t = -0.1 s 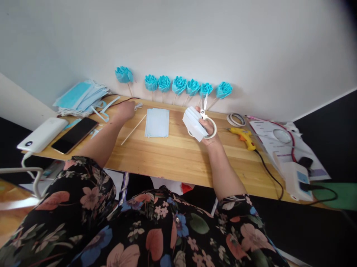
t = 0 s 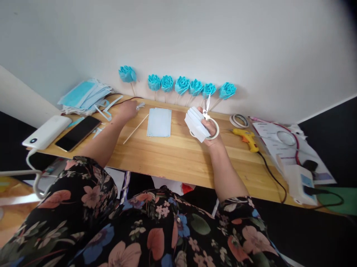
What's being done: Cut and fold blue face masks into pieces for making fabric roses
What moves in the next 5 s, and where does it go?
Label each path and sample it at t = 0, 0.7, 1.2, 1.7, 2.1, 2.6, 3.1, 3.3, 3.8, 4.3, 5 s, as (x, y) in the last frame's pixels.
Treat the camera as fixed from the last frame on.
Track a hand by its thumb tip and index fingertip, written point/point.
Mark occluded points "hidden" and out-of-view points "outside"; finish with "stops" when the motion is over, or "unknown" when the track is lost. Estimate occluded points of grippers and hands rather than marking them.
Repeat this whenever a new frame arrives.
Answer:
trimmed blue and white face mask piece: (196, 124) (196, 125) (196, 125) (196, 125) (195, 125) (197, 124) (175, 113) (176, 117) (186, 125) (230, 121) (195, 147)
white-handled scissors: (206, 120) (203, 121) (203, 120) (203, 121) (204, 121) (211, 121) (198, 127) (198, 129) (203, 137) stops
left hand: (135, 108)/(135, 106) (129, 108)/(131, 105) (129, 108)/(131, 105) (130, 107)/(132, 105) (119, 98)/(122, 95) (188, 120)/(190, 126) (174, 105)/(172, 105) (178, 110)/(176, 106) (189, 122)/(186, 107) (183, 111)/(186, 103) (190, 115)/(191, 116)
right hand: (202, 120)/(199, 108) (201, 120)/(198, 110) (201, 120)/(197, 109) (200, 120)/(197, 110) (200, 120)/(196, 109) (201, 123)/(199, 107) (195, 130)/(196, 120) (199, 132)/(198, 125) (192, 118)/(191, 126) (244, 104)/(228, 110) (201, 134)/(201, 139)

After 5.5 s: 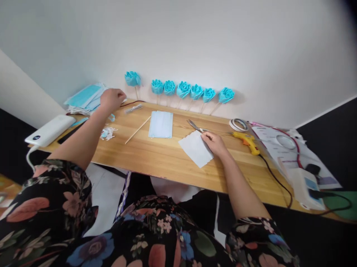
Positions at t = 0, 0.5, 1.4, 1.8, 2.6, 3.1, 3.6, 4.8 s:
trimmed blue and white face mask piece: (196, 148) (197, 148) (188, 122) (186, 122) (184, 120) (188, 117) (187, 115) (190, 114)
left hand: (126, 97)/(126, 98) (117, 97)/(112, 101) (191, 112)/(189, 112) (181, 108)/(178, 113) (174, 106)/(177, 113) (181, 113)/(179, 117) stops
right hand: (202, 136)/(201, 139) (202, 136)/(201, 139) (209, 109)/(198, 117) (203, 109)/(201, 118) (194, 117)/(195, 127) (201, 115)/(202, 128) (206, 114)/(196, 121) (202, 114)/(202, 127)

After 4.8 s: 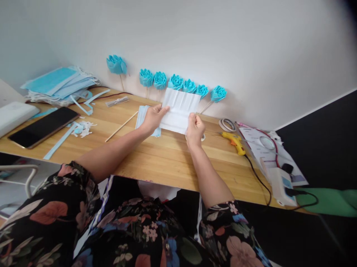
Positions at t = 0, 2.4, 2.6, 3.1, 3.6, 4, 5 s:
trimmed blue and white face mask piece: (180, 111) (176, 117) (179, 120) (181, 121) (179, 120) (170, 125) (166, 127)
left hand: (170, 107)/(167, 113) (168, 113)/(168, 102) (172, 118)/(172, 112) (175, 117)/(171, 116) (172, 108)/(168, 114) (173, 113)/(169, 117) (169, 111)/(165, 113)
right hand: (193, 112)/(193, 125) (187, 114)/(186, 118) (197, 112)/(194, 122) (198, 111)/(196, 123) (196, 111)/(194, 124) (188, 114)/(185, 113) (182, 117)/(182, 108)

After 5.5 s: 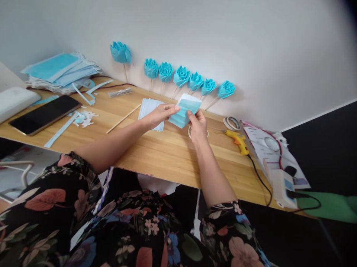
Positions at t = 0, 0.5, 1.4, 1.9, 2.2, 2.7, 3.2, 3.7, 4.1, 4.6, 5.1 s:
trimmed blue and white face mask piece: (185, 111) (186, 119) (182, 111) (182, 113) (182, 114) (181, 113) (187, 109) (184, 109) (182, 114) (176, 120) (179, 126)
left hand: (183, 110)/(181, 114) (182, 121)/(180, 123) (176, 103)/(169, 108) (177, 105)/(172, 110) (176, 104)/(169, 111) (177, 101)/(167, 111) (188, 124)/(193, 126) (181, 102)/(177, 121) (178, 104)/(173, 114) (178, 105)/(171, 113) (184, 115)/(174, 121)
right hand: (188, 111)/(189, 111) (193, 108)/(194, 113) (195, 109)/(194, 113) (194, 107)/(192, 115) (198, 107)/(198, 120) (200, 107)/(198, 120) (206, 108)/(197, 117) (203, 109)/(198, 120) (199, 106)/(195, 102) (181, 115)/(183, 110) (185, 111)/(185, 116)

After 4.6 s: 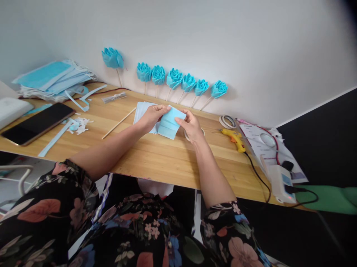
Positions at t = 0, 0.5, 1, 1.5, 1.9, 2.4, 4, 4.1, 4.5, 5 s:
trimmed blue and white face mask piece: (171, 122) (174, 128) (181, 118) (178, 119) (178, 119) (181, 119) (172, 128) (172, 128) (172, 129) (172, 124)
left hand: (172, 107)/(166, 116) (178, 117)/(169, 123) (170, 112)/(168, 114) (169, 108)/(166, 112) (171, 106)/(164, 114) (178, 117)/(168, 123) unknown
right hand: (176, 117)/(177, 112) (179, 113)/(180, 117) (193, 109)/(192, 112) (192, 108)/(191, 119) (195, 108)/(195, 121) (198, 106)/(199, 121) (181, 114)/(187, 125) (180, 114)/(187, 125) (180, 112)/(184, 124) (189, 109)/(185, 123)

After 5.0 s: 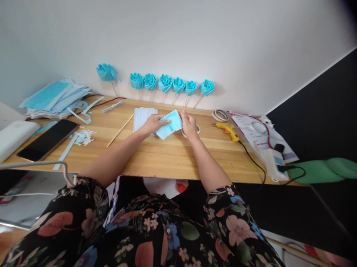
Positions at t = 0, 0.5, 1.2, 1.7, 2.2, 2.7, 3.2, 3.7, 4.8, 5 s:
left hand: (173, 122)/(168, 123) (173, 122)/(167, 125) (167, 116)/(163, 118) (163, 111)/(161, 114) (169, 117)/(167, 113) (170, 116)/(164, 118) (170, 116)/(165, 118) (167, 113)/(163, 115) (161, 113)/(159, 111) (164, 114)/(161, 112)
right hand: (182, 110)/(180, 122) (175, 114)/(180, 123) (185, 109)/(189, 120) (185, 109)/(189, 120) (185, 109)/(188, 121) (183, 110)/(186, 121) (182, 111)/(186, 122) (186, 110)/(189, 121) (182, 111)/(181, 118) (183, 110)/(178, 114)

